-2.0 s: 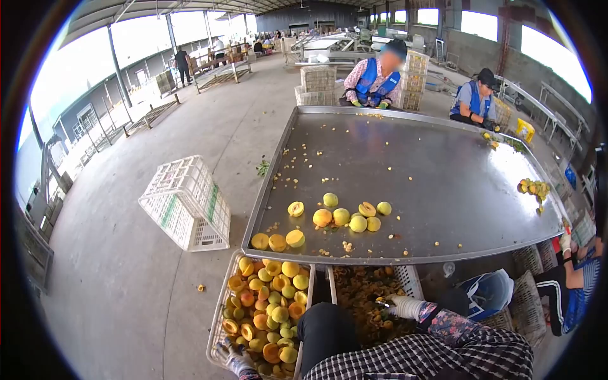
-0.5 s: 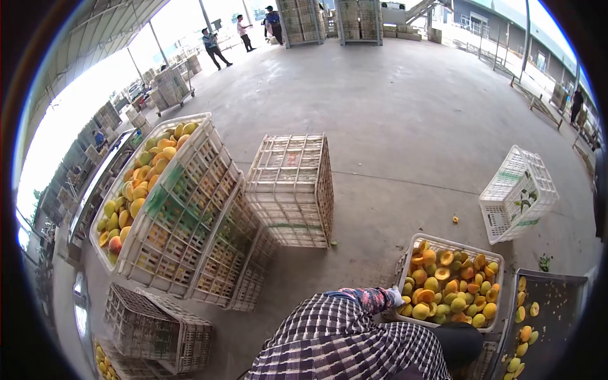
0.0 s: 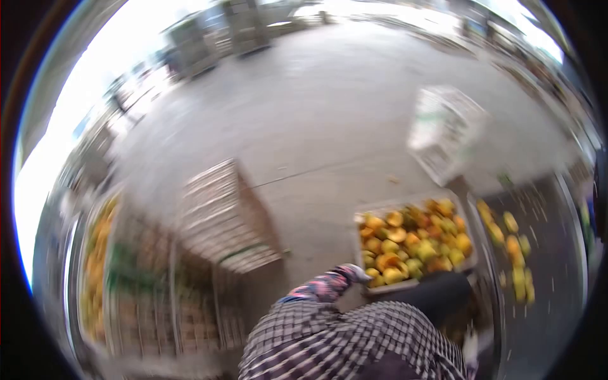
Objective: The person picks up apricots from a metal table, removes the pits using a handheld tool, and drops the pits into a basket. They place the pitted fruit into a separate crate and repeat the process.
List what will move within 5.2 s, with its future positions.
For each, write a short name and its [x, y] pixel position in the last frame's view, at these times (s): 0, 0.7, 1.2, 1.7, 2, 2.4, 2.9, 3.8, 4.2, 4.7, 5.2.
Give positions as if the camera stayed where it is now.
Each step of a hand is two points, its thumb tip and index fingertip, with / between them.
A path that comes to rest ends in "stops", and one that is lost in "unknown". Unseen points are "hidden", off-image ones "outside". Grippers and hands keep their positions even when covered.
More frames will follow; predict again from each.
metal pitting tool: hidden [488, 329] [493, 332] [501, 321] [495, 319] [492, 319] [488, 321] [494, 324] [500, 324] [480, 332] [476, 331]
yellow-green apricot half: [519, 277] [518, 274] [516, 275] [496, 304] [498, 308] [491, 308] [492, 309] [488, 311] [490, 312] [430, 215] hidden
left hand: [372, 280]/[360, 275] [523, 281]/[530, 269] [531, 269]/[531, 276] [516, 294]/[516, 302] [515, 312]/[514, 313] [514, 301]/[508, 314] [514, 303]/[507, 316] [513, 304]/[505, 317] [516, 301]/[512, 313] [447, 207]/[446, 212] [413, 233]/[412, 223]
right hand: [468, 329]/[470, 320] [481, 336]/[485, 331] [488, 338]/[491, 334] [492, 326]/[502, 324] [485, 324]/[494, 323] [482, 325]/[488, 322] [480, 325]/[486, 322] [488, 328]/[490, 320] [498, 331]/[490, 330] [475, 339]/[484, 331] [471, 339]/[481, 329]

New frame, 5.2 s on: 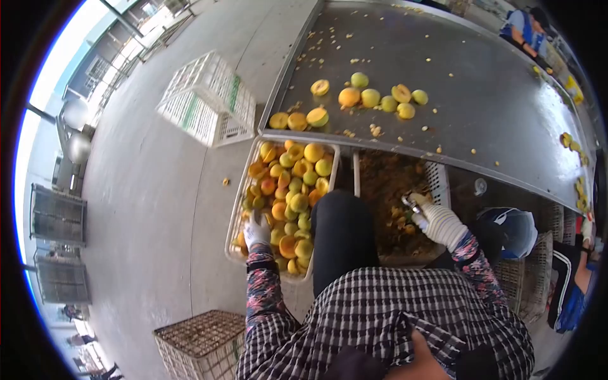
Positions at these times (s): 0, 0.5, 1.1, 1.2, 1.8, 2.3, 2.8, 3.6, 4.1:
metal pitting tool: [411, 204] [409, 208] [420, 184] [426, 174] [417, 194] [415, 200] [422, 200] [416, 204] hidden
large orange apricot half: [349, 97] [360, 103] [384, 115] [393, 145] [410, 180] [410, 185] [419, 181] [312, 179] [380, 174]
left hand: [265, 215]/[256, 209] [355, 95]/[346, 81] [364, 98]/[383, 96] [368, 116]/[394, 115] [396, 148]/[416, 156] [409, 161]/[416, 160] [416, 155]/[423, 159] [306, 158]/[313, 147] [383, 165]/[375, 142]
right hand: [417, 217]/[415, 196] [412, 222]/[411, 199] [422, 205]/[423, 188] [425, 197]/[430, 179] [417, 210]/[418, 200] [416, 213]/[406, 208] [434, 203]/[422, 220] [419, 215]/[421, 190] [409, 210]/[410, 178]

